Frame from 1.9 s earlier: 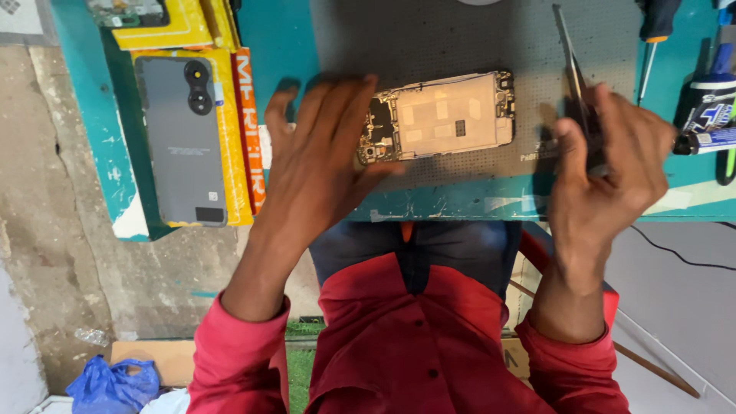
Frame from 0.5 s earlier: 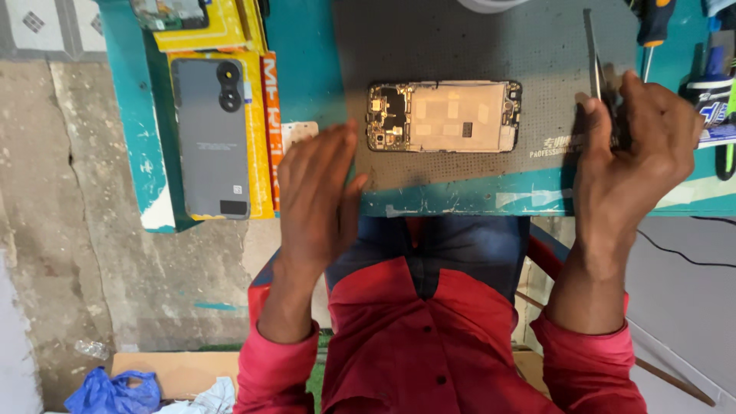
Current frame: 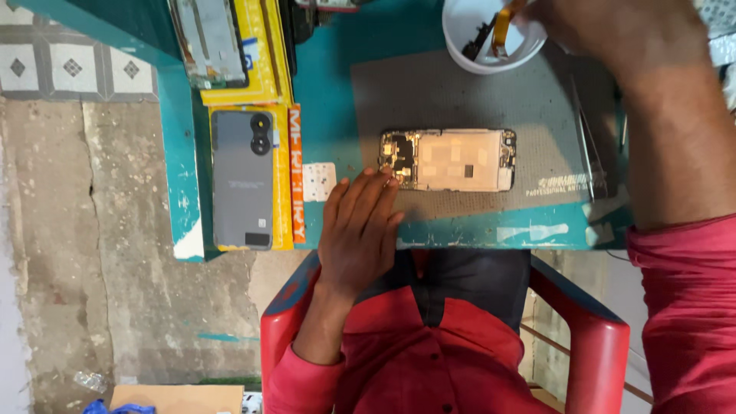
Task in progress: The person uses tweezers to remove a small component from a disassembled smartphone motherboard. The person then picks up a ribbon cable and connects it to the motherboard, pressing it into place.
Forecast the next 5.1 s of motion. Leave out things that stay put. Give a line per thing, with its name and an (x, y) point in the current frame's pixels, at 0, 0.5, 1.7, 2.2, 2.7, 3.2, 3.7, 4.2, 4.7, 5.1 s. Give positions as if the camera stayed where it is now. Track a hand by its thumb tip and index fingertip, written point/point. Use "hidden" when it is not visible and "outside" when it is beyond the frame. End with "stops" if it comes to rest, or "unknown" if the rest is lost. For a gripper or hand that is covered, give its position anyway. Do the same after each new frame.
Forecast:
orange ribbon cable: hidden (520, 37) (474, 195) (442, 163) (448, 151) (442, 156) (439, 157) (443, 155) (447, 155) (450, 157)
left hand: (397, 211)/(393, 181) (389, 215)/(382, 185) (435, 183)/(447, 177) (400, 165)/(390, 141) (398, 177)/(401, 140) (391, 175)/(415, 143) (396, 165)/(401, 147) (402, 170)/(411, 147) (416, 192)/(402, 157) (418, 188)/(396, 166)

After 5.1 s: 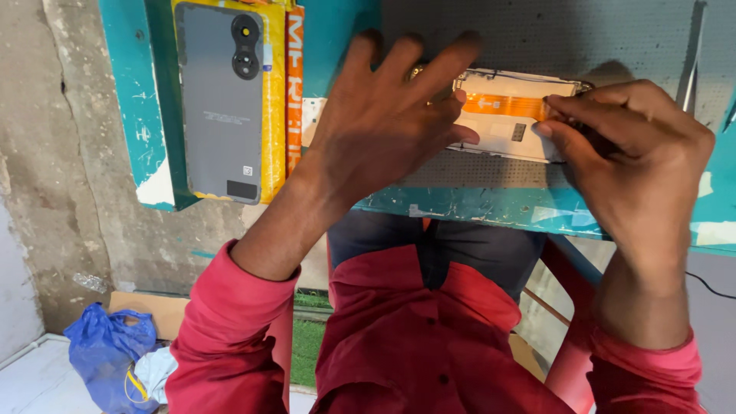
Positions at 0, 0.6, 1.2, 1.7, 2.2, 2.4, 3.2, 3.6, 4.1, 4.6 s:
disassembled smartphone: (501, 114) (495, 118) (470, 111) (456, 108) (454, 108) (452, 109) (456, 110) (458, 112) (481, 115) (448, 113)
orange ribbon cable: (514, 107) (508, 102) (453, 87) (461, 84) (463, 89) (460, 89) (449, 81) (448, 78) (482, 104) (464, 103)
left hand: (460, 143)/(435, 109) (452, 151)/(448, 104) (439, 150)/(428, 91) (426, 139)/(418, 84) (422, 130)/(416, 81) (420, 131)/(416, 81) (436, 146)/(426, 83) (440, 150)/(428, 81) (446, 161)/(446, 97) (478, 146)/(496, 110)
right hand: (543, 126)/(564, 102) (530, 151)/(571, 104) (471, 105)/(452, 99) (469, 103)/(455, 90) (467, 112)/(456, 99) (464, 111)/(453, 100) (460, 106)/(447, 98) (464, 112)/(441, 96) (497, 133)/(503, 101) (502, 151)/(515, 108)

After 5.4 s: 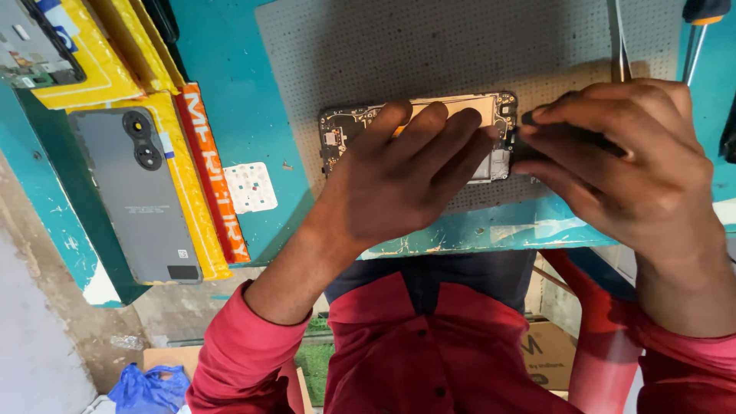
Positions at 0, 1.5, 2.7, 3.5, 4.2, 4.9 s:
disassembled smartphone: (419, 136) (416, 143) (430, 158) (428, 156) (414, 150) (411, 135)
orange ribbon cable: (403, 129) (429, 131) (464, 145) (465, 146) (423, 135) (383, 125)
left hand: (450, 163)/(477, 131) (446, 164)/(481, 139) (425, 157)/(419, 151) (425, 167)/(431, 152) (454, 178)/(466, 154) (457, 159)/(442, 150)
right hand: (521, 173)/(535, 139) (499, 174)/(496, 156) (504, 174)/(504, 163) (503, 171)/(500, 163) (510, 167)/(512, 154) (525, 145)/(524, 140)

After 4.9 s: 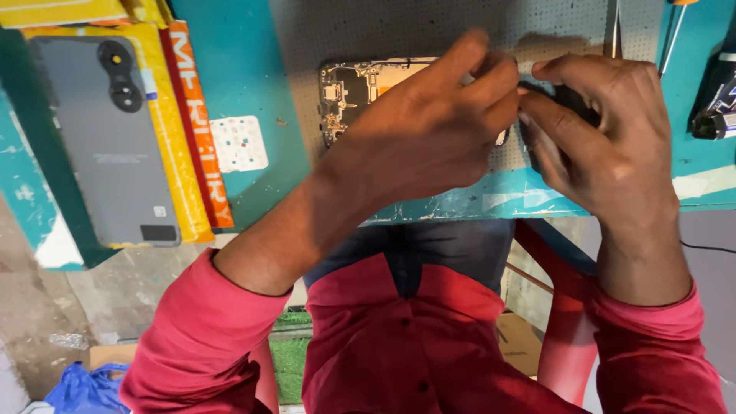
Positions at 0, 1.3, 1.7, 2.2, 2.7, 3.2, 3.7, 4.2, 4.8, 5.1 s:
disassembled smartphone: (414, 101) (424, 98) (428, 92) (436, 96) stops
orange ribbon cable: (386, 89) (434, 99) (442, 91) (443, 93) (431, 92) (412, 95) (405, 93) (444, 87) (445, 88) (440, 84)
left hand: (460, 125)/(445, 117) (488, 159)/(492, 106) (476, 152)/(482, 107) (403, 151)/(389, 101) (402, 149)/(378, 96) (416, 154)/(382, 91) (415, 160)/(369, 95) (407, 158)/(371, 99) (400, 160)/(377, 99) (400, 158)/(378, 100)
right hand: (525, 115)/(527, 106) (529, 120)/(532, 130) (525, 117)/(515, 106) (479, 178)/(492, 108) (462, 181)/(465, 94) (450, 179)/(442, 93) (446, 167)/(435, 92) (433, 160)/(412, 97) (431, 156)/(410, 96) (425, 158)/(407, 96)

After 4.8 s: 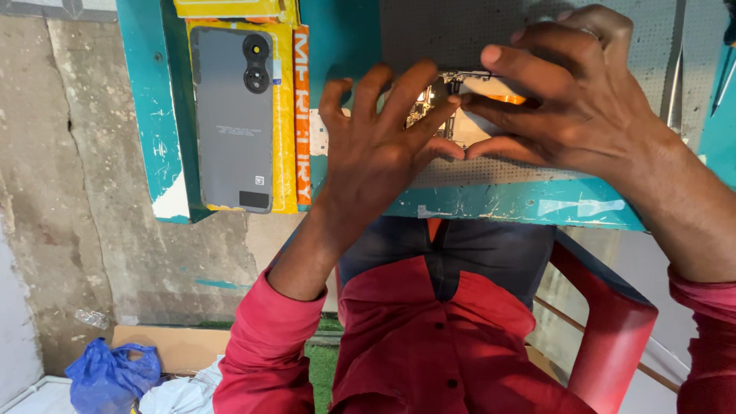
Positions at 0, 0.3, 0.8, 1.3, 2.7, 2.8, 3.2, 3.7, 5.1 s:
orange ribbon cable: (504, 99) (501, 95) (511, 109) (504, 103) (533, 107) (539, 109) (537, 104) (519, 101) (519, 104)
left hand: (455, 154)/(449, 98) (456, 153)/(449, 99) (454, 150)/(447, 103) (479, 116)/(451, 100) (509, 109)/(495, 94) (533, 122)/(538, 96) (549, 137)/(563, 116) (569, 158)/(538, 140) (558, 156)/(556, 127)
right hand: (479, 158)/(472, 103) (474, 159)/(470, 103) (591, 114)/(551, 91) (544, 123)/(519, 106) (585, 143)/(572, 132) (590, 137)/(573, 130) (656, 114)/(615, 93) (623, 107)/(612, 83) (554, 118)/(581, 67)

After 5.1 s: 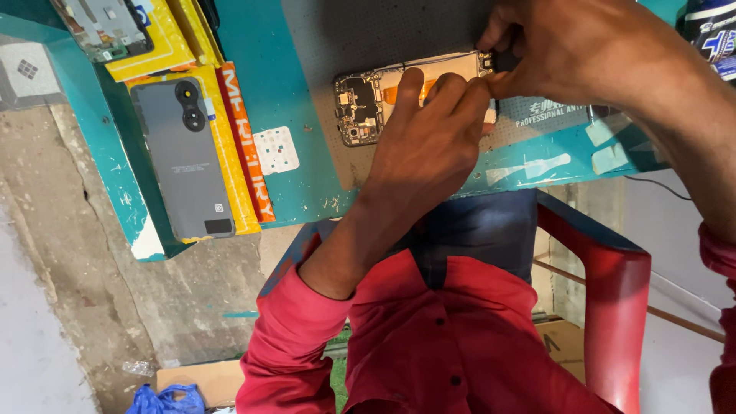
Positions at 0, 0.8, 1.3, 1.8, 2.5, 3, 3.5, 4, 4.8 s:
disassembled smartphone: (414, 98) (419, 95) (402, 104) (407, 106) (404, 107) (403, 105) stops
left hand: (484, 125)/(474, 100) (478, 166)/(467, 118) (353, 168)/(328, 129) (370, 162)/(314, 105) (356, 157)/(313, 104) (354, 154)/(313, 104) (354, 150)/(312, 101) (353, 151)/(314, 99) (351, 154)/(306, 105)
right hand: (486, 91)/(499, 38) (496, 80)/(502, 37) (473, 141)/(461, 21) (461, 135)/(479, 54) (464, 136)/(485, 61) (463, 135)/(479, 65) (467, 136)/(484, 66) (469, 141)/(488, 65) (478, 144)/(496, 61)

